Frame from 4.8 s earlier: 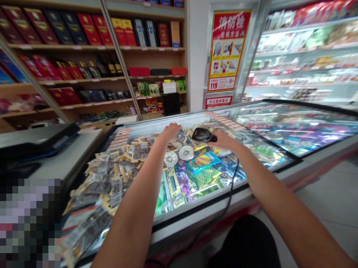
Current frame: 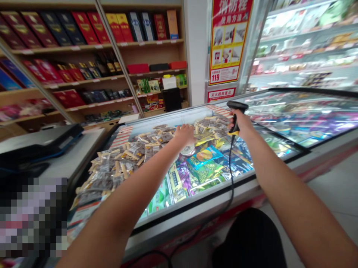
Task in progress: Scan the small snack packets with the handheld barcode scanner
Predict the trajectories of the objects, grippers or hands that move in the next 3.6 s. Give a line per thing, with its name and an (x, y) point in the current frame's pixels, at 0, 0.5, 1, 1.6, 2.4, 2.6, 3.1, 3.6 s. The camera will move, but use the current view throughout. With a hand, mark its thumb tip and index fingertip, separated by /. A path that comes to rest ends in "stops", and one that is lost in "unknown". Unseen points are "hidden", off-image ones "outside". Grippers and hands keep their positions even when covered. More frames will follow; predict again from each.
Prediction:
black and yellow barcode scanner: (237, 115) (236, 112) (231, 113) (206, 135) (235, 116) (234, 118) (230, 117) (210, 123)
small clear snack packet with tan edges: hidden hidden (205, 119) (174, 137) hidden hidden hidden hidden
small clear snack packet with tan edges: hidden hidden hidden hidden hidden hidden (202, 125) (169, 140)
left hand: (195, 139)/(192, 129) (210, 121)/(199, 120) (206, 125)/(203, 112) (174, 143)/(177, 129) (187, 130)/(181, 124) (209, 127)/(205, 120) (202, 132)/(200, 125) (169, 148)/(172, 137)
right hand: (230, 111)/(231, 114) (230, 110)/(232, 112) (222, 110)/(226, 114) (207, 146)/(207, 141) (229, 110)/(231, 113) (229, 112)/(231, 115) (226, 112)/(228, 115) (202, 127)/(204, 128)

